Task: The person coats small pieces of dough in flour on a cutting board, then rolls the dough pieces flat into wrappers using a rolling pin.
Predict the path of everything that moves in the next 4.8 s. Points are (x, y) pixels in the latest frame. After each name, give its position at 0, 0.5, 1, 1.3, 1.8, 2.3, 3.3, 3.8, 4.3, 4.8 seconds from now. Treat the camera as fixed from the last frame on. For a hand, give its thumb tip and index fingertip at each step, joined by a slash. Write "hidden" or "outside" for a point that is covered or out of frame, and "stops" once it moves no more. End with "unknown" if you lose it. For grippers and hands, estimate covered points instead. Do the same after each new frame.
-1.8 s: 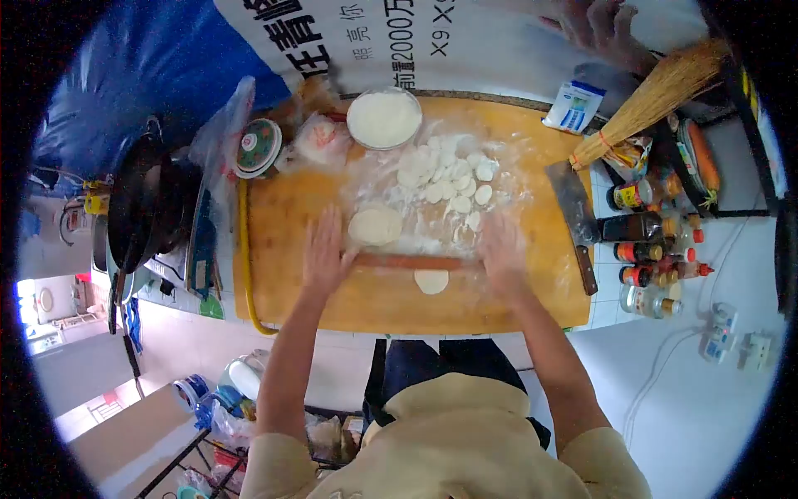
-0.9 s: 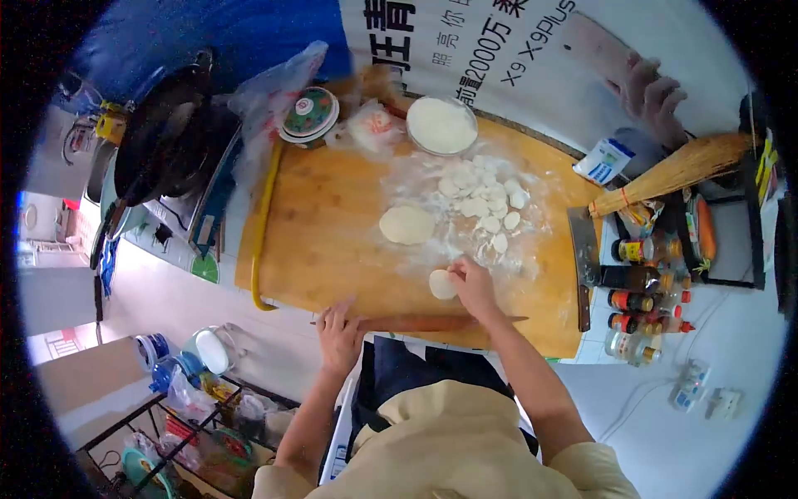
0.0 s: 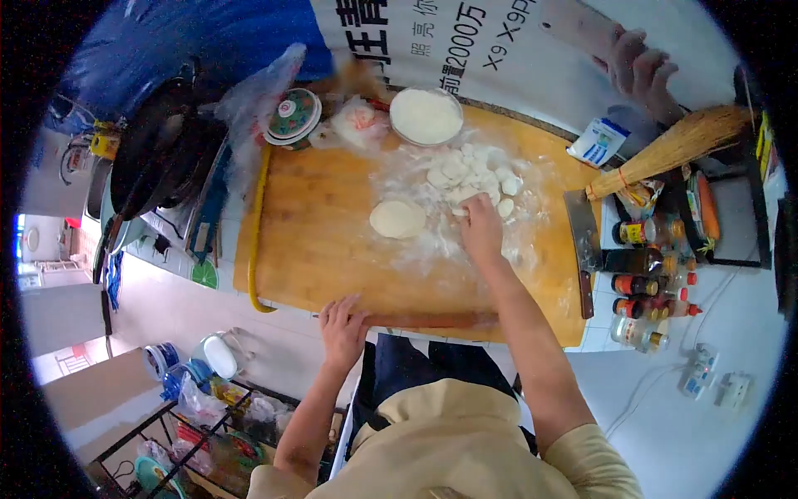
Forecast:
wooden rolling pin: (424, 319) (434, 314) (439, 279) (439, 276) (432, 283) (428, 299) (424, 277) (424, 289) (418, 313) (413, 321)
floured dough piece: (461, 212) (450, 273) (451, 283) (451, 283) (451, 283) (451, 283) (451, 283) (451, 283) (435, 287) (431, 285)
left hand: (363, 324)/(366, 314) (370, 313)/(373, 303) (382, 278)/(368, 238) (380, 274)/(366, 231) (373, 279)/(360, 237) (365, 320)/(355, 276) (363, 273)/(348, 231) (360, 289)/(357, 253) (356, 317)/(354, 310) (356, 327)/(355, 320)
right hand: (465, 220)/(466, 205) (455, 281)/(448, 265) (494, 272)/(503, 244) (491, 268)/(499, 239) (488, 283)/(495, 253) (487, 292)/(488, 262) (486, 280)/(495, 246) (487, 294)/(490, 264) (444, 284)/(448, 273) (439, 280)/(444, 272)

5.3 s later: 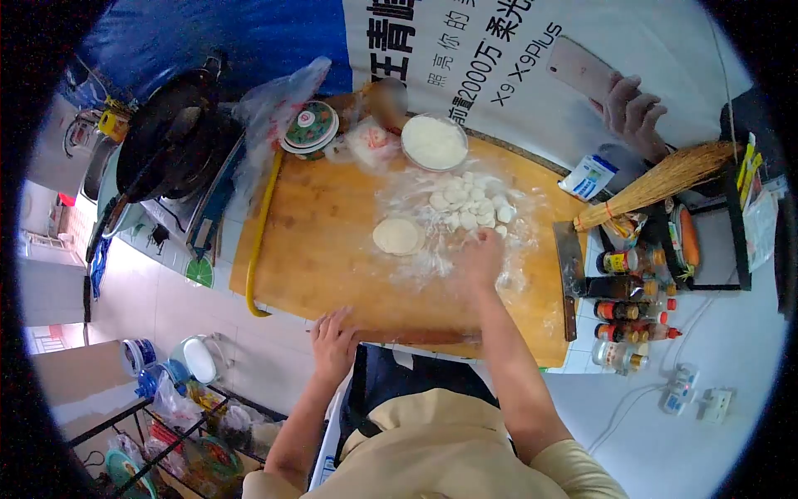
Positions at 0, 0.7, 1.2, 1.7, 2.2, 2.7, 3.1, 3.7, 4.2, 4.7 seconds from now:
wooden rolling pin: (411, 337) (426, 332) (436, 309) (443, 287) (438, 307) (429, 310) (429, 310) (432, 290) (426, 314) (424, 308)
left hand: (355, 336)/(355, 328) (367, 327)/(367, 320) (368, 304)/(366, 293) (386, 278)/(372, 236) (376, 317)/(371, 273) (366, 316)/(359, 275) (365, 318)/(358, 276) (372, 280)/(365, 236) (363, 316)/(362, 273) (358, 299)/(353, 261)
right hand: (469, 238)/(479, 235) (458, 291)/(466, 274) (492, 304)/(493, 287) (493, 280)/(504, 255) (490, 293)/(498, 264) (488, 312)/(486, 287) (489, 311)/(492, 285) (487, 289)/(495, 262) (480, 324)/(484, 296) (475, 319)/(481, 291)

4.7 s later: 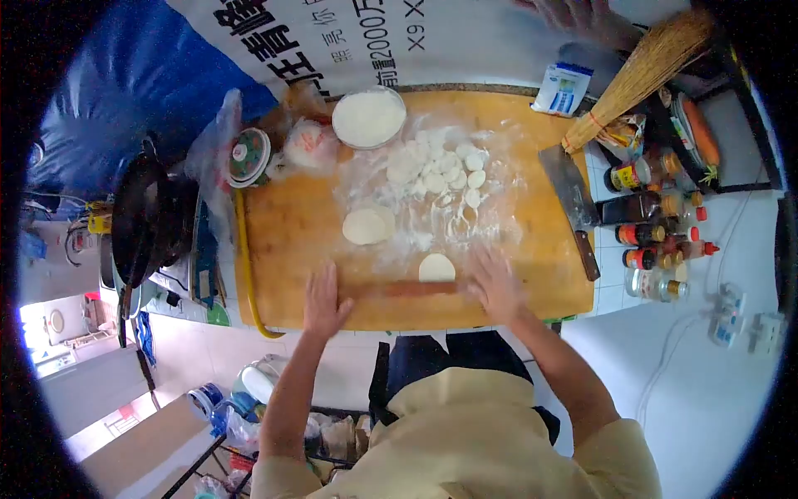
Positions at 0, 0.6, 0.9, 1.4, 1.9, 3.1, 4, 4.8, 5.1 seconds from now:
wooden rolling pin: (414, 289) (422, 308) (421, 314) (426, 312) (420, 314) (424, 275) (416, 293) (416, 301) (414, 278)
floured dough piece: (436, 272) (434, 272) (448, 258) (503, 213) stops
floured dough piece: (473, 197) (473, 197) (473, 197) (469, 200) (438, 254) (440, 283) stops
left hand: (350, 297)/(332, 264) (358, 322)/(356, 314) (355, 330)/(353, 322) (362, 325)/(358, 319) (364, 323)/(360, 318) (372, 282)/(351, 241) (366, 311)/(345, 272) (364, 330)/(346, 288) (354, 285)/(329, 249)
right hand: (473, 285)/(471, 254) (444, 259)/(449, 244) (461, 252)/(460, 246) (475, 205)/(476, 195) (453, 259)/(445, 244) (478, 264)/(486, 229) (477, 286)/(477, 250) (478, 293)/(476, 259) (474, 272)/(473, 237)

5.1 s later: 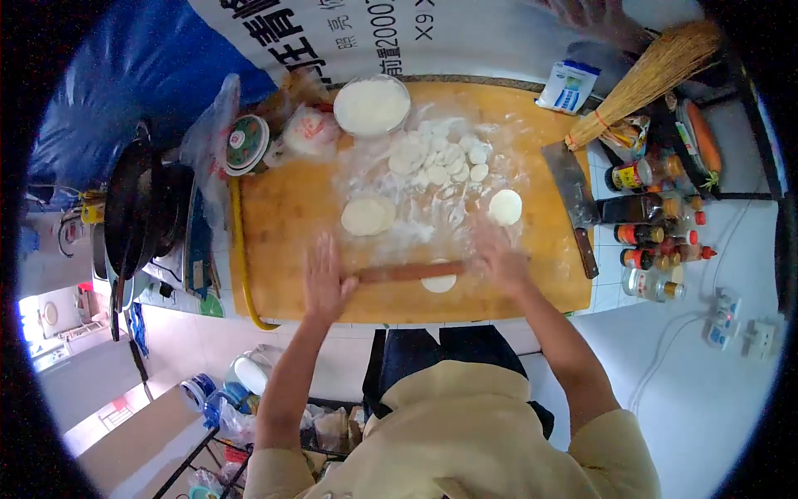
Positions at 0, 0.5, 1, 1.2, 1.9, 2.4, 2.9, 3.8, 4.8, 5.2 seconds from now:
wooden rolling pin: (414, 271) (418, 284) (422, 302) (420, 305) (421, 303) (425, 302) (423, 272) (415, 285) stops
floured dough piece: (439, 276) (439, 276) (434, 276) (460, 247) (504, 208) stops
floured dough piece: (479, 172) (479, 172) (479, 172) (479, 172) (472, 223) (436, 267) stops
left hand: (353, 276)/(328, 240) (358, 295)/(347, 265) (362, 313)/(358, 306) (360, 316)/(356, 310) (361, 314)/(357, 310) (365, 309)/(365, 299) (374, 282)/(348, 243) (363, 300)/(344, 261) (354, 296)/(337, 256) (356, 311)/(338, 269)
right hand: (474, 266)/(474, 231) (478, 281)/(480, 249) (443, 270)/(446, 260) (468, 249)/(472, 245) (479, 232)/(481, 224) (445, 274)/(437, 260) (489, 248)/(489, 220) (479, 279)/(481, 245) (482, 285)/(476, 252) (480, 290)/(475, 257)

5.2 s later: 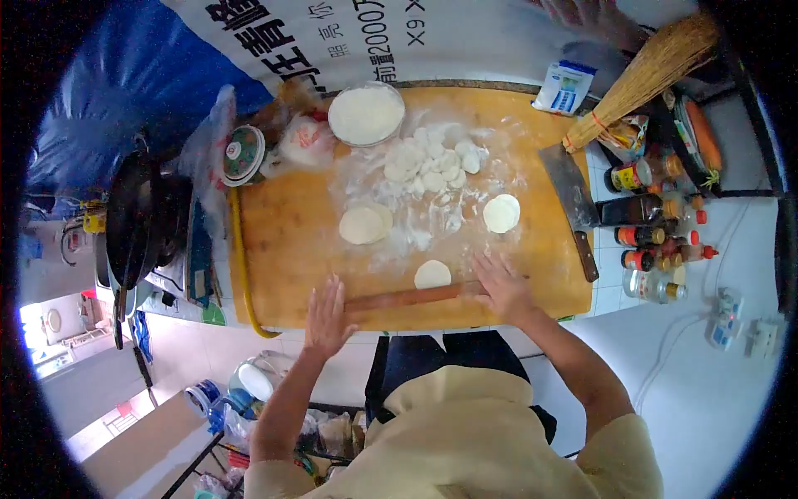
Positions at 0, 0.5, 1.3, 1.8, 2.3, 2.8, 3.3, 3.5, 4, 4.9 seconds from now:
wooden rolling pin: (415, 297) (405, 279) (401, 279) (400, 267) (418, 309) (426, 316) (426, 315) (425, 315) (424, 317) (426, 296)
floured dough piece: (433, 277) (433, 277) (433, 277) (433, 277) (425, 277) (487, 222) stops
floured dough piece: hidden hidden hidden hidden hidden hidden (460, 193) (442, 247) (453, 243) (435, 280)
floured dough piece: hidden hidden hidden hidden hidden hidden hidden (450, 247) (456, 226) (456, 226)
left hand: (355, 319)/(337, 277) (351, 291)/(328, 255) (345, 295)/(325, 259) (337, 271)/(316, 237) (352, 326)/(350, 315) (359, 330)/(358, 321) (360, 331)/(359, 322) (362, 329)/(359, 321) (362, 328)/(361, 320) (373, 311)/(349, 271)
right hand: (479, 296)/(473, 264) (470, 264)/(465, 228) (468, 269)/(462, 234) (469, 253)/(466, 216) (434, 263)/(437, 251) (494, 217)/(494, 210) (464, 198)/(469, 181) (450, 245)/(448, 229) (455, 245)/(461, 233) (484, 279)/(485, 250)

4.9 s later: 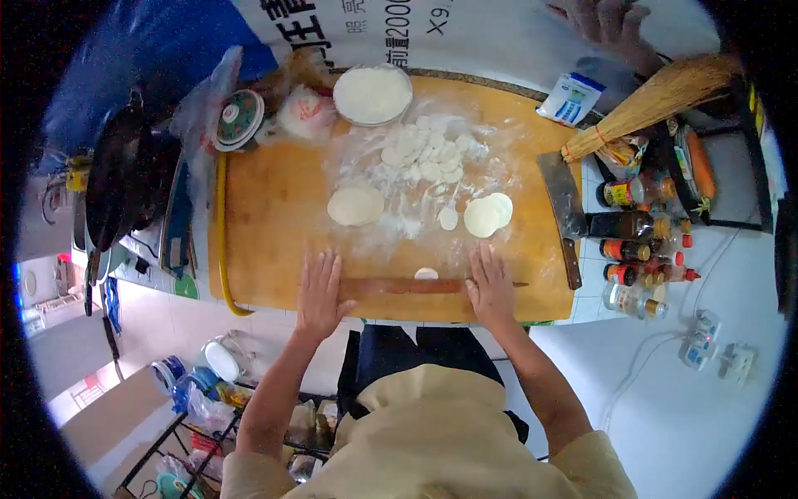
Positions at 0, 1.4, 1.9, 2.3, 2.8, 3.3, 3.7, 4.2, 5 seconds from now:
wooden rolling pin: (411, 286) (400, 281) (399, 278) (397, 277) (395, 256) (390, 268) (388, 262) (396, 296) (405, 303)
floured dough piece: (426, 277) (426, 277) (426, 277) (426, 277) (426, 277) (426, 277) (426, 277) (412, 269) (492, 213)
left hand: (354, 296)/(335, 252) (341, 291)/(324, 246) (339, 283)/(326, 239) (338, 292)/(325, 245) (332, 250)/(309, 210) (328, 274)/(309, 236) (325, 254)/(308, 213) (332, 303)/(330, 295) (339, 310)/(340, 299)
right hand: (471, 274)/(475, 246) (467, 282)/(470, 247) (465, 276)/(466, 243) (460, 271)/(461, 237) (458, 249)/(461, 213) (464, 265)/(462, 231) (463, 265)/(464, 228) (423, 258)/(429, 246) (452, 223)/(452, 211)

